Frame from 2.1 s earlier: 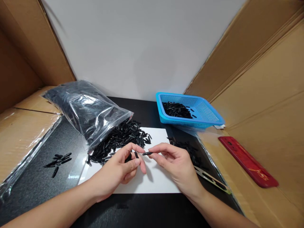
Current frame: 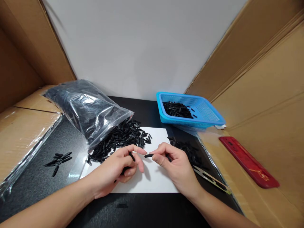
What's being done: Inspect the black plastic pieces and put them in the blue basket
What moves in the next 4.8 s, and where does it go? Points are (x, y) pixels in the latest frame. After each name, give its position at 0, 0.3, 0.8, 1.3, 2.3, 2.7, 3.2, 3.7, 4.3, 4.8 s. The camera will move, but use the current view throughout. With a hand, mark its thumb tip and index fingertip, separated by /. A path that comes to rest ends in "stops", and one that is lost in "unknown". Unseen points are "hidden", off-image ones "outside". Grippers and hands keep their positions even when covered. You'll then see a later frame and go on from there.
handful of black plastic pieces: (125, 170) (132, 158) (130, 159) (134, 161) (129, 160) (129, 161) (131, 165) (129, 162) stops
handful of black plastic pieces: (169, 158) (169, 158) (168, 158) (166, 159) (164, 162) (166, 161) (165, 166) (167, 165) (171, 164) (168, 164)
left hand: (139, 162)/(145, 156) (145, 157)/(145, 158) (145, 157)/(149, 147) (139, 164)/(147, 146) (147, 160)/(137, 160) (147, 162)/(136, 162) (151, 168)/(139, 168) (148, 162)/(137, 165) (149, 161)/(138, 163) (150, 158)/(138, 163)
right hand: (149, 153)/(153, 160) (149, 154)/(151, 160) (155, 151)/(153, 153) (148, 156)/(143, 155) (146, 161)/(143, 158) (148, 159)/(145, 158) (151, 158)/(145, 162) (170, 138)/(172, 150) (151, 157)/(147, 159) (149, 158)/(145, 159)

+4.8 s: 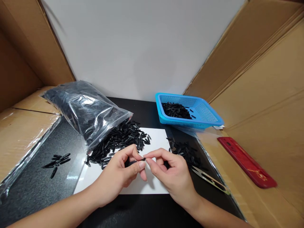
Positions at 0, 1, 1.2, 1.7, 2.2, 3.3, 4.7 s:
handful of black plastic pieces: (167, 165) (170, 153) (169, 156) hidden hidden hidden (167, 164)
black plastic piece: (142, 160) (145, 162) (144, 160) (144, 162) (144, 162) (144, 166) (146, 159)
left hand: (149, 159)/(137, 164) (150, 164)/(139, 167) (147, 161)/(138, 165) (142, 162)/(139, 169) (143, 163)/(141, 166) (134, 166)/(139, 178) (146, 157)/(138, 170)
right hand: (149, 159)/(144, 160) (157, 148)/(155, 153) (156, 150)/(154, 157) (147, 161)/(143, 161) (149, 160)/(146, 161) (148, 165)/(146, 168) (147, 160)/(140, 156)

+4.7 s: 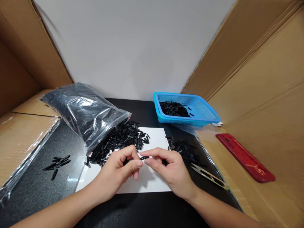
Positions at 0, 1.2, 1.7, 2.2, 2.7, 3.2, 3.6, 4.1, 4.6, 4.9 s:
handful of black plastic pieces: (126, 161) (133, 173) (129, 170) (128, 168) (128, 163) (122, 158) (121, 157) (121, 157) (127, 165) (124, 160)
handful of black plastic pieces: (165, 162) hidden (165, 158) (167, 160) (166, 157) (167, 157) (167, 156) (164, 160) (165, 157) (162, 159)
black plastic piece: hidden hidden (142, 155) (144, 156) (145, 154) (146, 155) (148, 153) hidden hidden hidden
black plastic piece: hidden hidden hidden hidden hidden (139, 157) (140, 154) (141, 156) (145, 158) hidden
left hand: (144, 157)/(137, 169) (135, 145)/(146, 149) (142, 150)/(143, 164) (137, 152)/(140, 165) (143, 160)/(145, 160) (142, 151)/(138, 158) (141, 152)/(142, 154) (142, 152)/(139, 152) (142, 166)/(144, 159) (145, 156)/(137, 162)
right hand: (145, 159)/(138, 156) (144, 165)/(141, 167) (148, 154)/(144, 156) (147, 156)/(141, 155) (148, 154)/(142, 154) (149, 153)/(145, 155) (153, 149)/(152, 155) (146, 156)/(142, 155) (146, 155)/(144, 157) (155, 146)/(156, 157)

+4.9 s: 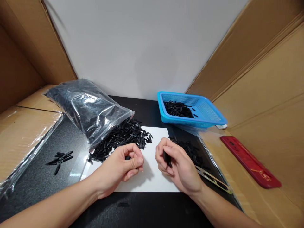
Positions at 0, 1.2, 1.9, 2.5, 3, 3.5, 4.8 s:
handful of black plastic pieces: (167, 158) hidden hidden (172, 162) hidden hidden (169, 167)
black plastic piece: hidden (140, 160) (144, 158) (148, 158) (146, 157) (146, 159) (146, 161)
left hand: (150, 154)/(141, 161) (141, 147)/(143, 146) (145, 150)/(144, 165) (149, 155)/(144, 162) (144, 158)/(146, 163) (141, 159)/(146, 164) (147, 156)/(144, 167)
right hand: (160, 145)/(160, 156) (146, 163)/(137, 157) (152, 158)/(145, 160) (152, 157)/(149, 158) (154, 156)/(147, 157) (153, 156)/(147, 159) (150, 161)/(146, 161)

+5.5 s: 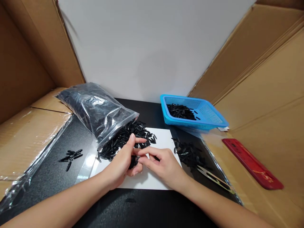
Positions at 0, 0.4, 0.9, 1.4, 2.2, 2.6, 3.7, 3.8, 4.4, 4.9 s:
handful of black plastic pieces: (133, 161) (131, 160) (136, 163) (135, 160) (138, 154) (134, 158) hidden hidden hidden hidden
handful of black plastic pieces: (171, 157) (168, 155) (173, 152) (171, 149) (169, 153) (172, 150) (171, 151) (172, 152) stops
black plastic piece: hidden (149, 154) (154, 150) (155, 148) hidden hidden hidden hidden hidden hidden
left hand: (138, 134)/(147, 142) (142, 150)/(150, 149) (149, 150)/(150, 145) (147, 147)/(152, 156) (154, 151)/(147, 158) (146, 149)/(146, 154) (150, 143)/(145, 149) (150, 144)/(145, 150) (152, 147)/(149, 152) (152, 149)/(149, 161)
right hand: (141, 157)/(139, 160) (151, 152)/(147, 153) (157, 146)/(155, 153) (159, 144)/(158, 152) (154, 152)/(149, 150) (155, 149)/(153, 150) (165, 137)/(167, 147) (165, 136)/(168, 149) (152, 152)/(151, 152) (153, 155)/(149, 156)

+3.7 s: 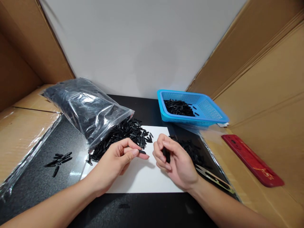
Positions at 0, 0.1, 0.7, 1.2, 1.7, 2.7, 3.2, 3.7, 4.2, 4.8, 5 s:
handful of black plastic pieces: hidden hidden hidden hidden (121, 166) (124, 165) (122, 166) (131, 168) (129, 163) (128, 157) (130, 153)
handful of black plastic pieces: (166, 155) (167, 156) (166, 159) (166, 158) (166, 157) (162, 160) (170, 157) (171, 158) (168, 160) (166, 156) (166, 154)
black plastic piece: (142, 152) (142, 153) (144, 155) (144, 158) (143, 156) hidden hidden hidden hidden hidden hidden
black plastic piece: hidden hidden hidden hidden hidden (141, 161) (149, 158) (149, 159) (147, 159) (147, 156) (147, 153)
left hand: (142, 146)/(138, 152) (142, 146)/(138, 153) (145, 151)/(142, 155) (145, 153)/(141, 166) (131, 164)/(139, 149) (136, 140)/(141, 139) (134, 154)/(138, 149) (144, 150)/(147, 164) (147, 154)/(141, 167) (146, 155)/(142, 162) (139, 159)/(142, 152)
right hand: (159, 139)/(161, 150) (159, 138)/(163, 151) (145, 156)/(144, 155) (146, 159)/(141, 160) (146, 154)/(145, 158) (142, 159)/(140, 161) (151, 154)/(151, 158) (152, 155)/(150, 160) (149, 157)/(147, 159) (147, 153)/(146, 156) (148, 151)/(146, 154)

